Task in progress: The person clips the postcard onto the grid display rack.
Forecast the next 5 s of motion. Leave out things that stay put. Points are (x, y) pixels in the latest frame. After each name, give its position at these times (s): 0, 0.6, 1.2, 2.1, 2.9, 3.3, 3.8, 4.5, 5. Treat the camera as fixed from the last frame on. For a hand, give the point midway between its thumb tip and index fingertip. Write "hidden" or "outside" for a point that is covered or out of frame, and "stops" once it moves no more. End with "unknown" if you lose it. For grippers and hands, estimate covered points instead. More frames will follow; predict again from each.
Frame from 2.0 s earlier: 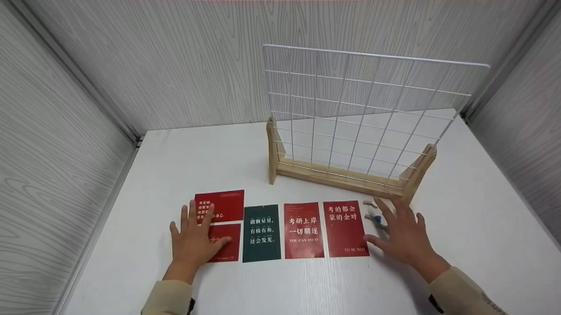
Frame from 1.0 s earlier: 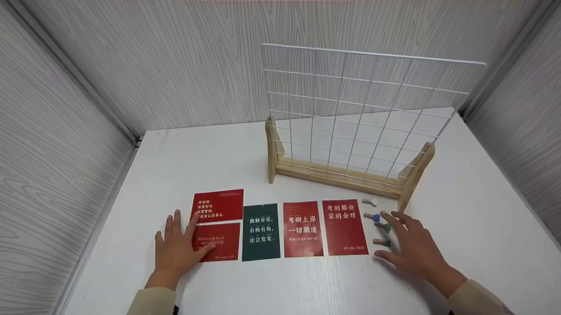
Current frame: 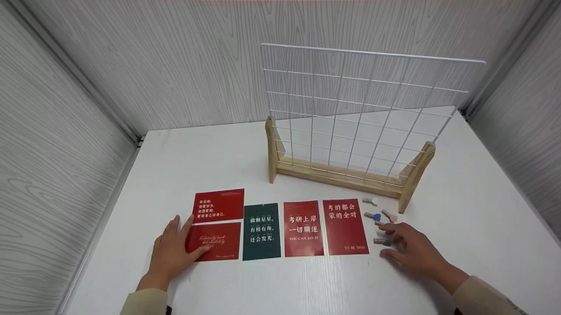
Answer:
red postcard with cursive English lettering: (215, 242) (213, 242) (208, 244) (207, 244) (203, 250) (198, 245) (209, 230) (236, 206) (255, 190)
wooden clip with green heart: (382, 242) (380, 244) (376, 241) (368, 236) (366, 225) (364, 216) (369, 202) (375, 188) (374, 180)
left hand: (198, 227) (191, 228) (188, 230) (186, 230) (178, 233) (169, 227) (179, 213) (205, 191) (224, 172)
right hand: (375, 235) (375, 237) (369, 236) (364, 231) (361, 222) (361, 214) (364, 198) (371, 186) (371, 174)

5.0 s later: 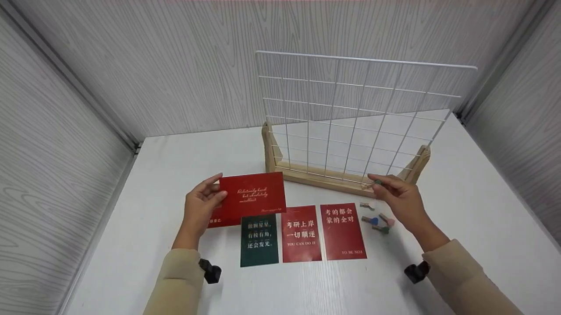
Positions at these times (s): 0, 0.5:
red postcard with cursive English lettering: (252, 195) (266, 180)
left hand: (221, 178) (234, 163)
right hand: (367, 178) (362, 168)

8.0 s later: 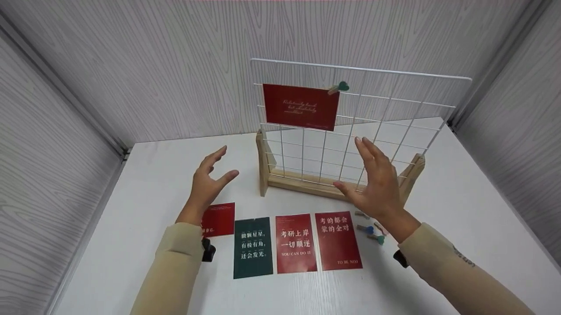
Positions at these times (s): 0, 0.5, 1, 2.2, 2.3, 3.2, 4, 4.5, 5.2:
red landscape postcard with Chinese text: (211, 220) (211, 220) (211, 220) (211, 220) (211, 220) (208, 222) (209, 225) (207, 223) (199, 219)
wooden clip with pink heart: (380, 228) hidden hidden hidden hidden (382, 229) (378, 227) (374, 222) (375, 215)
left hand: (230, 155) (217, 176) (205, 193) (187, 213) (187, 214) (184, 218) (186, 218) (184, 215) (170, 208)
right hand: (341, 158) (350, 180) (356, 197) (370, 216) (371, 218) (377, 224) (375, 221) (374, 218) (372, 212)

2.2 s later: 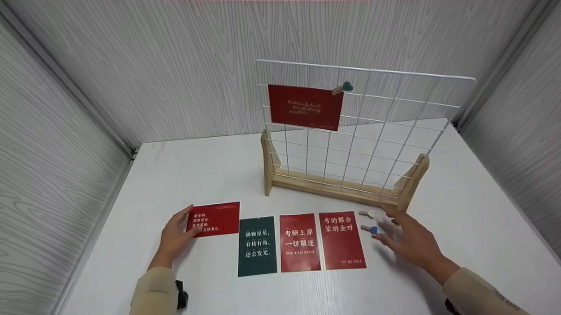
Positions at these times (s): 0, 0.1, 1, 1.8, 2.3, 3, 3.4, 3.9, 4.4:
red landscape postcard with Chinese text: (214, 220) (214, 220) (213, 221) (214, 223) (212, 222) (205, 218) (199, 210) (211, 198) (229, 188)
wooden clip with pink heart: hidden hidden (386, 229) (381, 227) (378, 222) (379, 215) (379, 211) (382, 203) (387, 194)
left hand: (193, 212) (192, 212) (190, 216) (192, 217) (189, 213) (177, 206) (169, 199) (181, 188) (198, 177)
right hand: (374, 216) (375, 218) (381, 223) (379, 221) (378, 218) (376, 212) (375, 209) (379, 198) (383, 188)

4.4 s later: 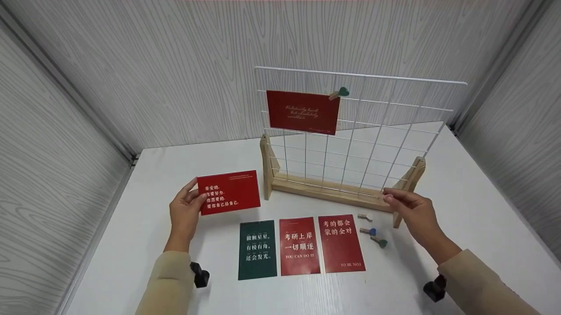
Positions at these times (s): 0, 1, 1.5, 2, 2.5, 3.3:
red landscape postcard with Chinese text: (229, 192) (270, 177) (295, 170) (317, 162) (338, 158) (362, 144)
wooden clip with pink heart: (385, 196) (386, 177) (386, 166) (385, 153) (385, 139) (383, 118)
left hand: (199, 181) (239, 163) (264, 155) (284, 146) (303, 141) (327, 126)
right hand: (381, 191) (386, 170) (388, 156) (387, 148) (388, 131) (386, 111)

